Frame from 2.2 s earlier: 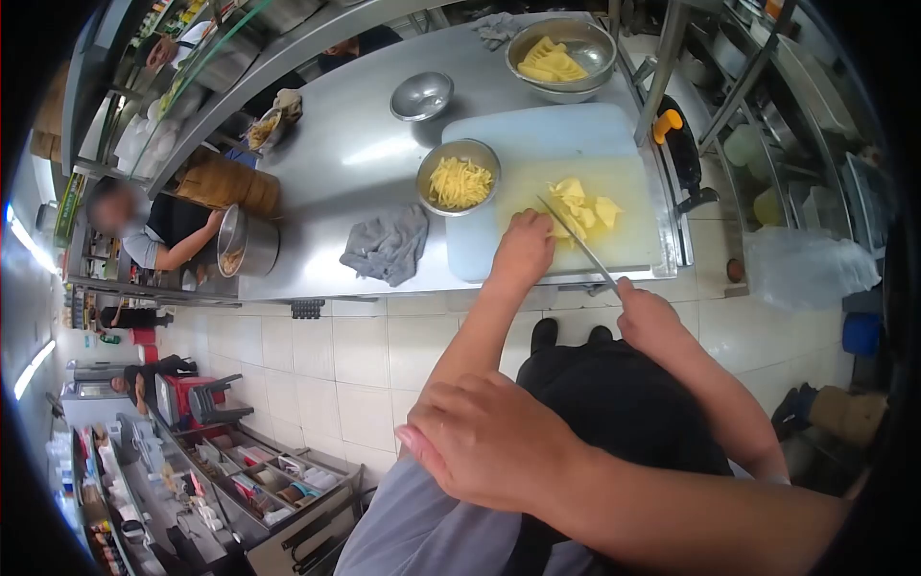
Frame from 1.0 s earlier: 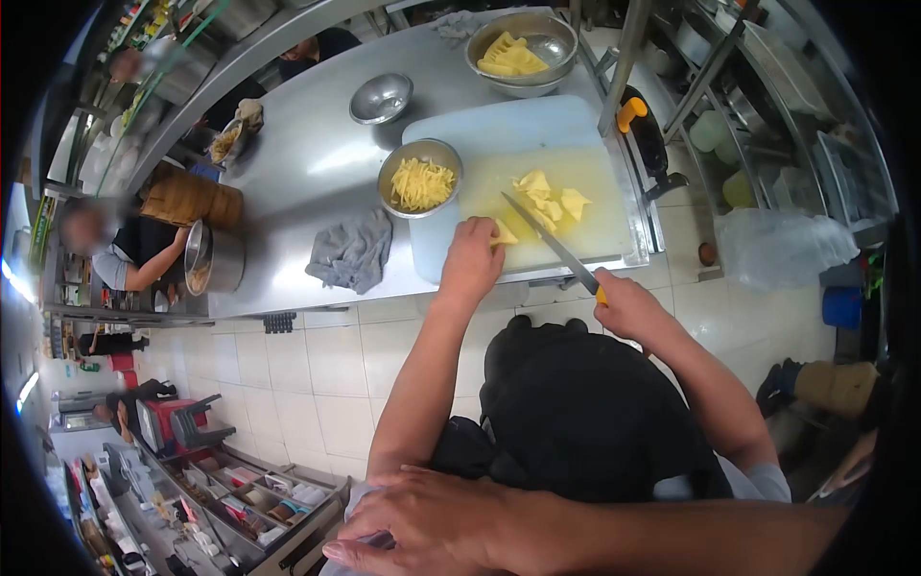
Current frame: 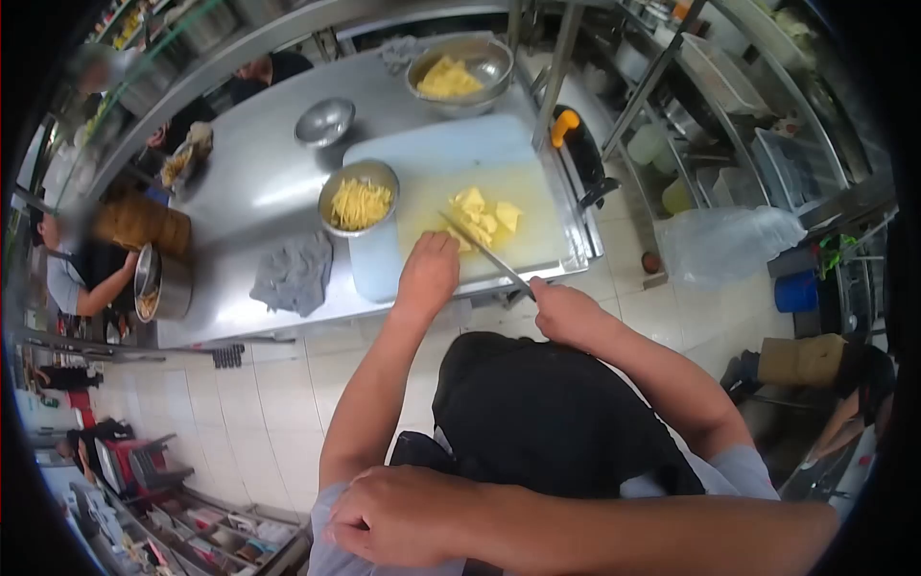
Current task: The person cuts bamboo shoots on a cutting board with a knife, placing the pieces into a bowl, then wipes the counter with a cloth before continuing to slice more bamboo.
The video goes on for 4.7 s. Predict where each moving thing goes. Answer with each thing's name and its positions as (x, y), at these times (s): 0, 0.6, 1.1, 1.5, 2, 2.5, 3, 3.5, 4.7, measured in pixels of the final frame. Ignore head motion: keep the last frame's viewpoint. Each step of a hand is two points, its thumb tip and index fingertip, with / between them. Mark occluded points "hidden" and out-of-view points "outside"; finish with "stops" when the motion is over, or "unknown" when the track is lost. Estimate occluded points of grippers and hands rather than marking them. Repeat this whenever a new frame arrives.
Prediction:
right hand: (548, 312)/(540, 297) (541, 313)/(537, 299) (546, 312)/(541, 297) (549, 307)/(541, 291) (551, 302)/(541, 285) stops

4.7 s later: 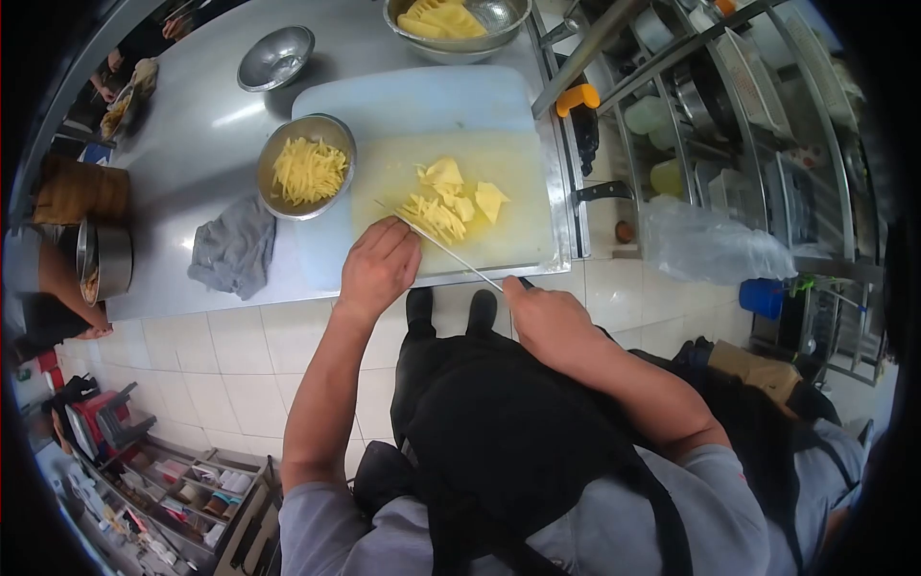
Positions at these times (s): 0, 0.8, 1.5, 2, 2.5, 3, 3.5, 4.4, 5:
knife with orange handle: (460, 262) (460, 267) (465, 277) (480, 254) (459, 260) (454, 257) stops
triangular bamboo shoot slice: (489, 199) hidden hidden hidden (381, 233) (406, 227) (411, 234) (406, 229) hidden
left hand: (413, 243)/(413, 238) (479, 203)/(496, 193) (476, 209)/(490, 207) (419, 230)/(435, 206) (378, 248)/(379, 221) (386, 239)/(387, 223) (398, 249)/(404, 237) (399, 253)/(400, 245) (398, 256)/(398, 249)
right hand: (524, 316)/(517, 293) (513, 315)/(503, 292) (516, 330)/(507, 306) (513, 322)/(509, 290) (512, 313)/(503, 294) (510, 317)/(502, 295) (501, 323)/(503, 300) (512, 316)/(503, 297) (511, 311)/(502, 291)

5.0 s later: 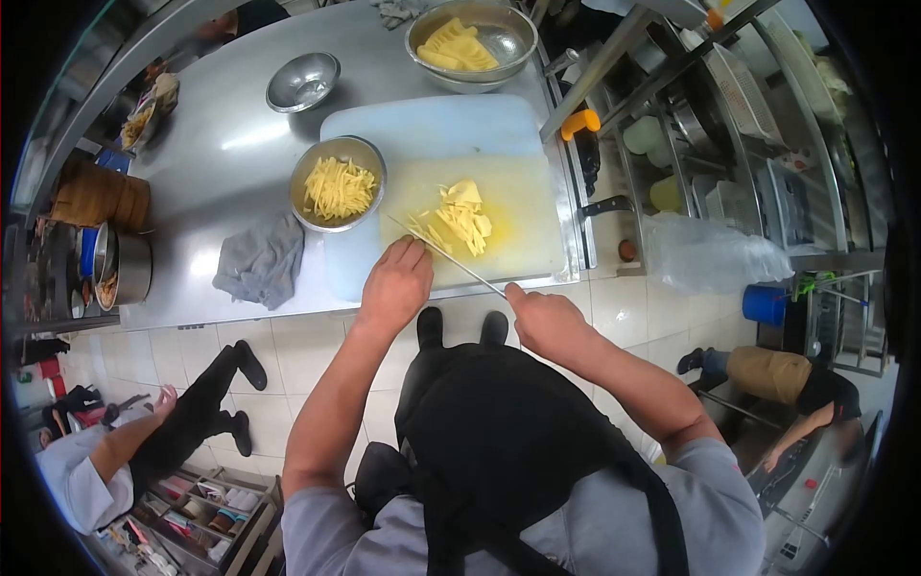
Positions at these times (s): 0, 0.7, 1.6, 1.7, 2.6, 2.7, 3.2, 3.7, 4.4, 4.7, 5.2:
left hand: (424, 267)/(424, 261) (422, 271)/(421, 260) (474, 232)/(483, 224) (480, 230)/(490, 223) (435, 241)/(448, 222) (431, 264)/(444, 248) (425, 260)/(433, 245) (443, 266)/(447, 258) (443, 260)/(446, 256) (440, 261)/(443, 257) (436, 266)/(440, 256)
right hand: (528, 316)/(519, 299) (523, 315)/(518, 296) (514, 327)/(505, 304) (512, 329)/(503, 306) (526, 320)/(519, 295) (523, 320)/(520, 295) (523, 324)/(515, 298) (526, 329)/(522, 308) (522, 335)/(522, 319) (517, 335)/(519, 319) (514, 335)/(513, 317)

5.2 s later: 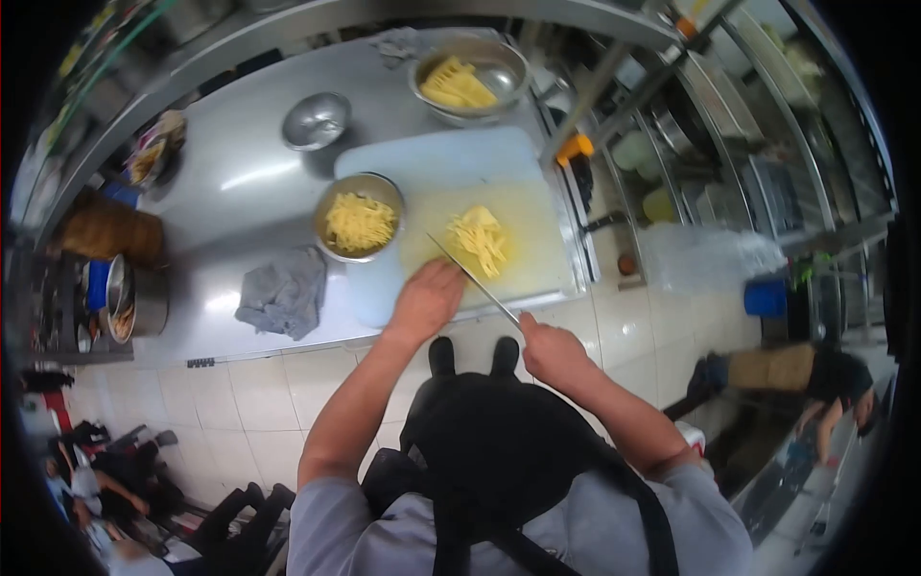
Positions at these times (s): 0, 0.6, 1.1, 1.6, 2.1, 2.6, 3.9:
knife with orange handle: (486, 292) (486, 294) (481, 293) (479, 296) (478, 297) (477, 297) (501, 274)
flat bamboo shoot slice: (482, 217) (482, 217) (482, 217) (482, 217) (482, 217) (484, 220) (428, 224)
left hand: (456, 289)/(459, 280) (457, 290)/(459, 282) (454, 287)/(453, 281) (453, 287)/(452, 283) (451, 286)/(450, 281) (475, 220)/(486, 209) (445, 233)/(436, 226)

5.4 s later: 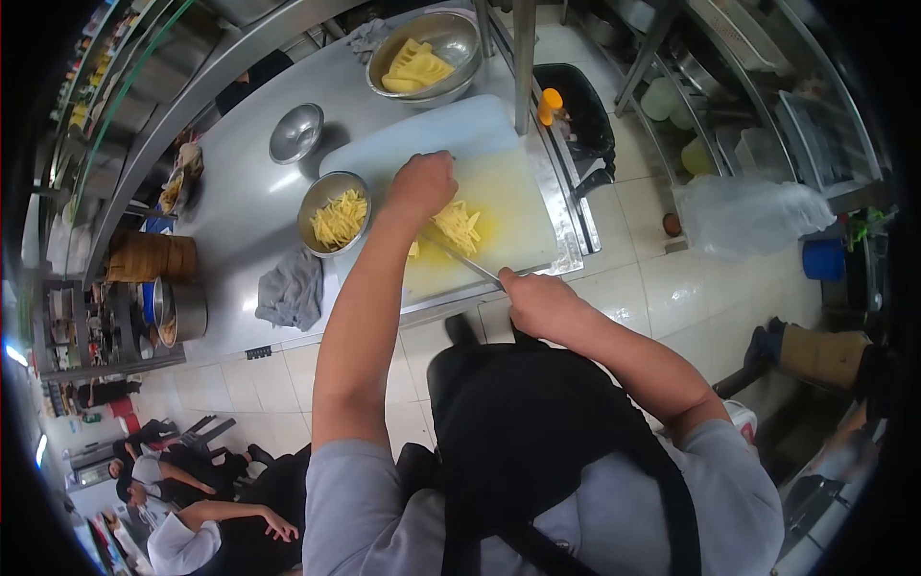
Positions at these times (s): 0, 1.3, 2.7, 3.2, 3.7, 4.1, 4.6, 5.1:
flat bamboo shoot slice: (413, 249) (413, 249) (434, 247) (443, 251) (462, 246) hidden hidden hidden
left hand: (441, 181)/(440, 174) (437, 244)/(435, 240) (419, 254)/(414, 239) (408, 261)/(416, 249) (415, 257)/(427, 247) (427, 263)/(441, 249) stops
right hand: (525, 302)/(514, 286) (532, 294)/(521, 275) (522, 302)/(518, 282) (518, 304)/(512, 287) (506, 315)/(506, 296) (507, 313)/(504, 296) (516, 314)/(512, 297) (517, 316)/(511, 294)

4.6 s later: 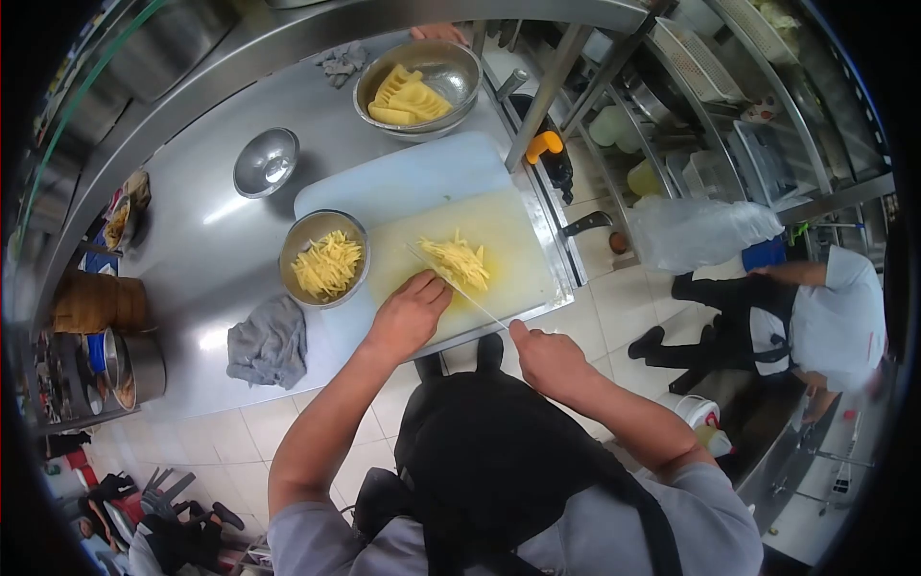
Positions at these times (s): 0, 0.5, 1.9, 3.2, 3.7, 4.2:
knife with orange handle: (472, 301) (474, 302) (470, 309) (466, 314) stops
left hand: (435, 310)/(446, 291) (437, 308)/(446, 290) (428, 308)/(434, 294) (418, 317)/(430, 297) (417, 313)/(429, 295) (422, 288)/(424, 279)
right hand: (531, 353)/(525, 337) (531, 354)/(522, 334) (527, 356)/(519, 341) (524, 360)/(514, 343) (523, 363)/(515, 344) (518, 364)/(506, 345)

